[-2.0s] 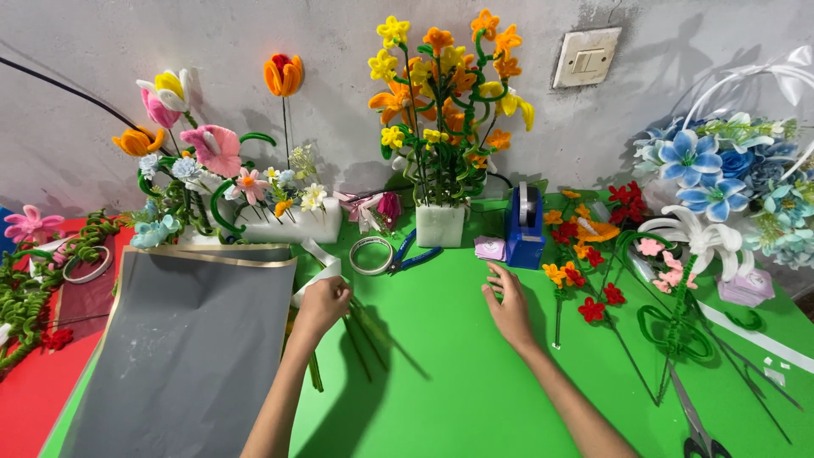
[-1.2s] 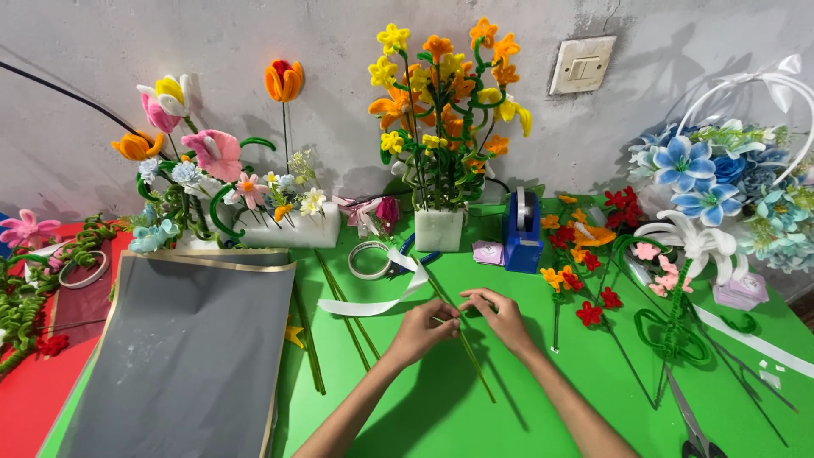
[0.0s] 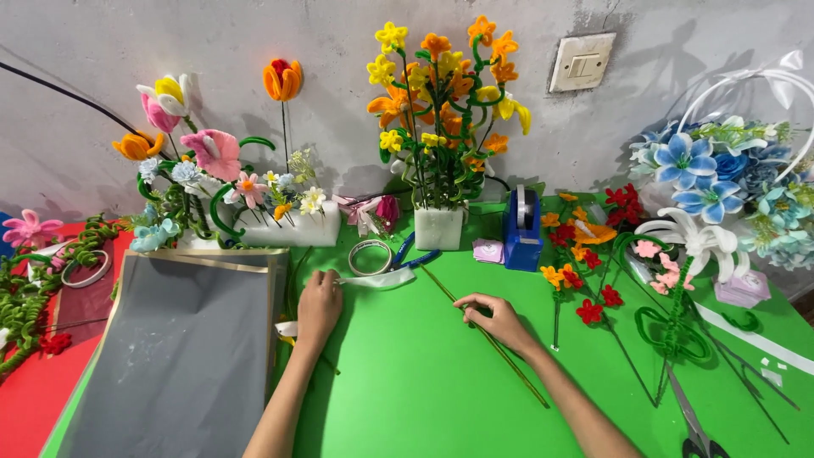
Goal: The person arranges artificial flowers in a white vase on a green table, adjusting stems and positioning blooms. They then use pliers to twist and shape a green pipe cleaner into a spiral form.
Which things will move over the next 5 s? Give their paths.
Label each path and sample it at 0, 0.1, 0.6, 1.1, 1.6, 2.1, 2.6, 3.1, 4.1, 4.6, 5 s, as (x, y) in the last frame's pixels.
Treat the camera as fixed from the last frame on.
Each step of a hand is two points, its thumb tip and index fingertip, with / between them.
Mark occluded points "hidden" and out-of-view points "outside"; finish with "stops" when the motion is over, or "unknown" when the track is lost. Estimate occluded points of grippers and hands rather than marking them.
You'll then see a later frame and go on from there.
green pipe cleaner: (481, 328) (480, 326) (482, 325) (480, 322) (483, 324) (484, 322) (491, 325) (492, 329) (476, 261) (421, 266) (433, 276)
blue-handled pliers: (407, 257) (407, 257) (407, 257) (410, 256) (400, 265) (421, 267) (419, 266) (424, 266) (426, 283) (428, 292) (428, 291)
short white ribbon: (352, 281) (332, 279) (319, 254) (312, 254) stops
bunch of straight green pipe cleaners: (315, 341) (294, 334) (292, 343) stops
left hand: (333, 289)/(335, 280) (321, 284)/(318, 275) (315, 264)/(311, 242) (410, 272)/(410, 261) (398, 279)/(399, 275) (421, 282)/(422, 274) (410, 265)/(420, 277) (413, 275)/(423, 271) (426, 293)/(434, 291) (433, 306)/(442, 294) (433, 301)/(434, 298)
right hand: (469, 316)/(455, 307) (469, 314)/(456, 305) (472, 310)/(457, 304) (473, 312)/(458, 295) (474, 311)/(460, 292) (476, 311)/(459, 296) (471, 312)/(456, 301) (474, 313)/(460, 305) (465, 264)/(466, 265) (415, 254)/(420, 255) (430, 263)/(434, 263)

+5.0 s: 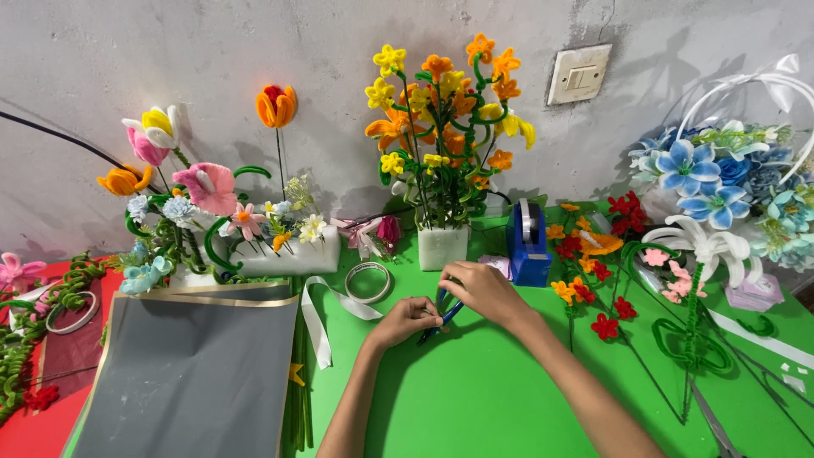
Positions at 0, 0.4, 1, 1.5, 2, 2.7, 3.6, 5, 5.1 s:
green pipe cleaner: (444, 298) (454, 308) (470, 340) (468, 340) (470, 339) (471, 345) (477, 353) (510, 367) (510, 367)
right hand: (442, 285)/(446, 284) (469, 302)/(472, 302) (481, 356)/(475, 355) (480, 354)/(475, 353) (485, 352)/(466, 329) (481, 360)/(463, 335) (470, 348)/(445, 318) (444, 328)/(444, 317) (444, 327)/(443, 316)

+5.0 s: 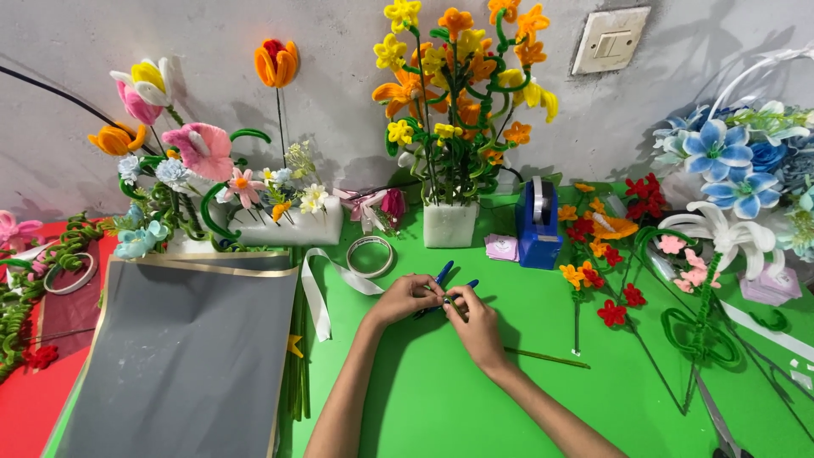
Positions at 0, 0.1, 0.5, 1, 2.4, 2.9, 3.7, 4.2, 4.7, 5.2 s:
green pipe cleaner: (511, 350) (511, 350) (513, 350) (520, 353) (450, 310) (463, 298) (452, 313) (456, 301) (447, 309) (442, 301)
blue-handled pliers: (444, 289) (445, 289) (445, 288) (444, 290) (449, 299) (453, 311) (451, 314) (452, 312) (440, 279) (444, 290)
left hand: (442, 303)/(444, 297) (442, 303)/(444, 295) (441, 302)/(445, 295) (441, 303)/(445, 294) (445, 307)/(450, 304) (448, 317)/(452, 312) (447, 314)/(452, 310) (446, 313)/(449, 313) (430, 291)/(434, 283) (433, 298)/(439, 292)
right hand: (445, 307)/(447, 296) (446, 306)/(445, 295) (445, 307)/(439, 297) (450, 312)/(448, 309) (460, 308)/(459, 309) (473, 293)/(486, 303) (456, 295)/(463, 300) (467, 296)/(470, 305) (463, 323)/(465, 328) (469, 305)/(468, 309)

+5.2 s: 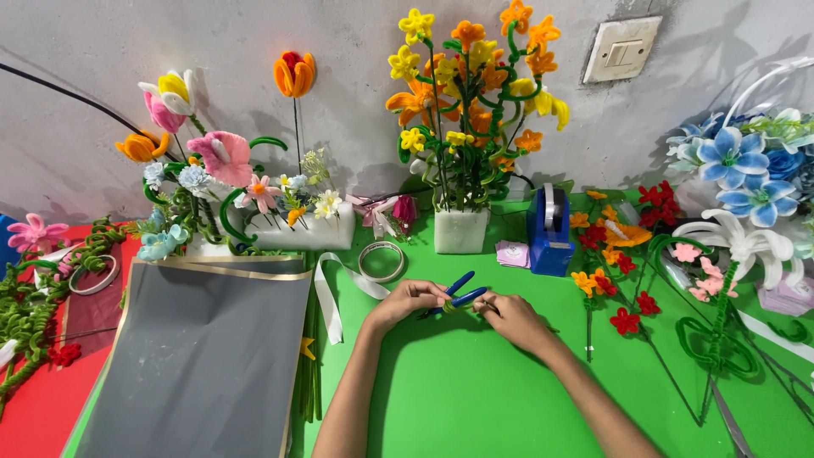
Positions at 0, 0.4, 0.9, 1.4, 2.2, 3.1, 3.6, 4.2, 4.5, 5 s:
green pipe cleaner: (452, 307) (460, 317) (462, 323) (462, 325) (458, 323) (461, 321) (456, 319) (461, 332) stops
blue-handled pliers: (453, 296) (462, 314) (463, 316) (464, 319) (458, 320) (462, 311) (460, 310) (464, 325) (461, 331) (458, 329)
left hand: (442, 304)/(448, 298) (457, 316)/(460, 313) (459, 321)/(461, 315) (459, 323)/(466, 314) (457, 322)/(460, 319) (454, 314)/(457, 313) (453, 316)/(457, 313) (458, 329)/(461, 326) stops
right hand: (478, 311)/(477, 316) (477, 301)/(478, 306) (476, 296)/(475, 297) (471, 297)/(473, 299) (470, 308)/(473, 313) (482, 342)/(482, 355) (476, 318)/(475, 325) (477, 309)/(479, 317) (463, 315)/(467, 320) (468, 319)/(471, 324)

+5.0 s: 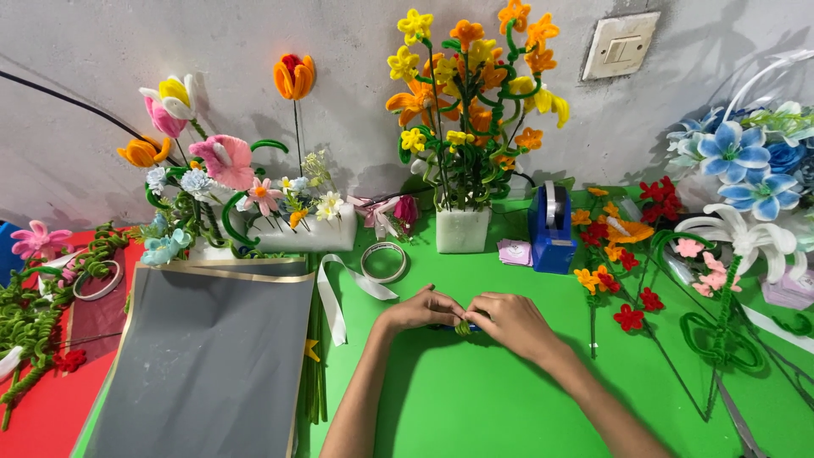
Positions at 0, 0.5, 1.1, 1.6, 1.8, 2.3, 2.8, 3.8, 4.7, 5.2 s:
green pipe cleaner: (463, 327) (467, 321) (463, 308) (462, 318) (467, 323) (469, 322) (451, 300) (469, 329) (457, 301) (460, 299)
blue-handled pliers: (462, 326) (467, 312) (466, 295) (467, 309) (469, 318) (464, 322) (453, 286) (472, 323) (462, 290) (462, 289)
left hand: (460, 324)/(465, 321) (463, 317)/(468, 313) (456, 303)/(463, 294) (459, 314)/(465, 309) (463, 321)/(470, 318) (466, 320)/(473, 312) (442, 298)/(448, 286) (466, 328)/(471, 323) (453, 299)/(460, 289) (451, 299)/(459, 289)
right hand: (471, 316)/(475, 321) (494, 327)/(492, 336) (490, 330)/(483, 342) (486, 316)/(483, 319) (484, 309)/(487, 310) (472, 311)/(476, 316) (478, 311)/(461, 308) (480, 313)/(480, 313) (465, 309)/(466, 305) (477, 298)/(479, 282)

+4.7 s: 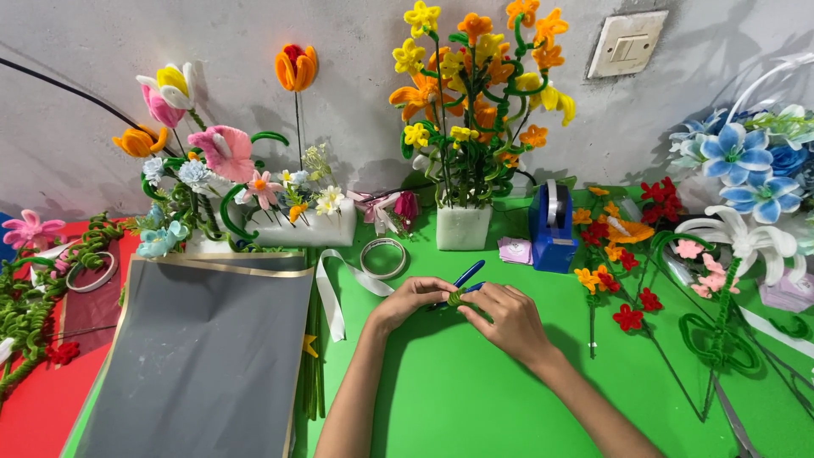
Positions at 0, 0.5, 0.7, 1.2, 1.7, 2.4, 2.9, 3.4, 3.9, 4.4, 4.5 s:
right hand: (463, 307)/(464, 302) (475, 296)/(477, 280) (473, 298)/(472, 267) (466, 303)/(461, 287) (463, 301)/(456, 292) (469, 302)/(468, 286) (474, 303)/(475, 295) (474, 305)/(478, 297) (478, 301)/(476, 293) (478, 299)/(478, 289) (481, 298)/(481, 289)

